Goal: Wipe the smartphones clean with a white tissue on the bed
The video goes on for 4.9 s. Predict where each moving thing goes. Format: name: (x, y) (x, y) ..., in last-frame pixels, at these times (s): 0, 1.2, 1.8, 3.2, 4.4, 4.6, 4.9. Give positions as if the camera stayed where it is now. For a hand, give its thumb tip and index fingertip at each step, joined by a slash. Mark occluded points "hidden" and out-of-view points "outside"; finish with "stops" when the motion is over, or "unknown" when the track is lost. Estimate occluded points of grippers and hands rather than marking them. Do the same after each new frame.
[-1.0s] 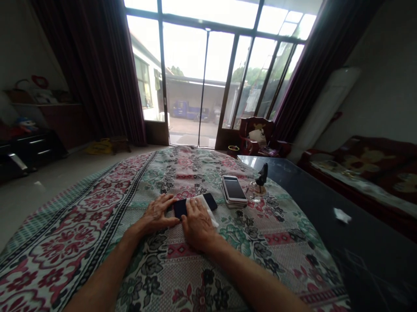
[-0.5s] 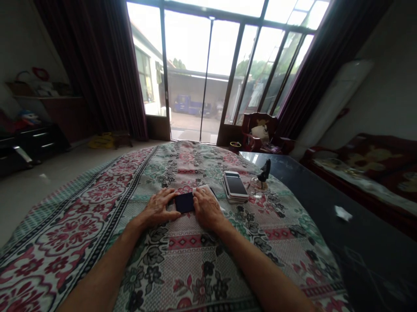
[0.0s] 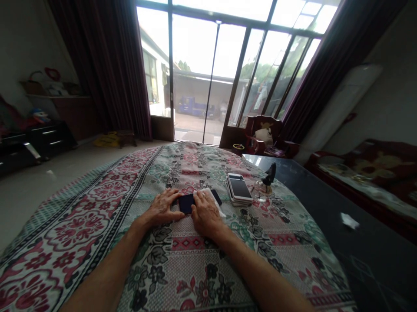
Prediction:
smartphone with black screen and red back: (197, 201) (199, 201) (198, 202) (199, 202) (185, 198) stops
white tissue: (212, 199) (207, 201) (216, 193) (215, 205) (206, 183) stops
left hand: (181, 214)/(182, 195) (181, 214)/(181, 195) (181, 213)/(181, 196) (202, 210)/(202, 195) (186, 202)/(189, 191) stops
right hand: (193, 206)/(194, 195) (188, 211)/(188, 199) (201, 199)/(199, 193) (223, 214)/(214, 204) (208, 191)/(203, 182) stops

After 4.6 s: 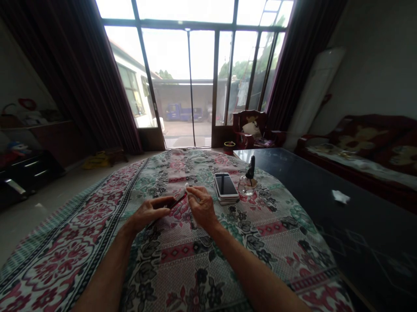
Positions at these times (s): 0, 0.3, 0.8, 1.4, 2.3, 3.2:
white tissue: (188, 190) (186, 189) (189, 192) (189, 194) (185, 188) (176, 194)
left hand: (170, 210)/(175, 198) (171, 208)/(175, 197) (175, 206)/(176, 195) (176, 205)/(178, 193) (175, 203)/(181, 194) (173, 203)/(179, 191)
right hand: (191, 196)/(184, 189) (189, 194)/(183, 188) (189, 193)/(186, 185) (188, 191)/(189, 187) (184, 191)/(180, 188) (178, 198)/(173, 196)

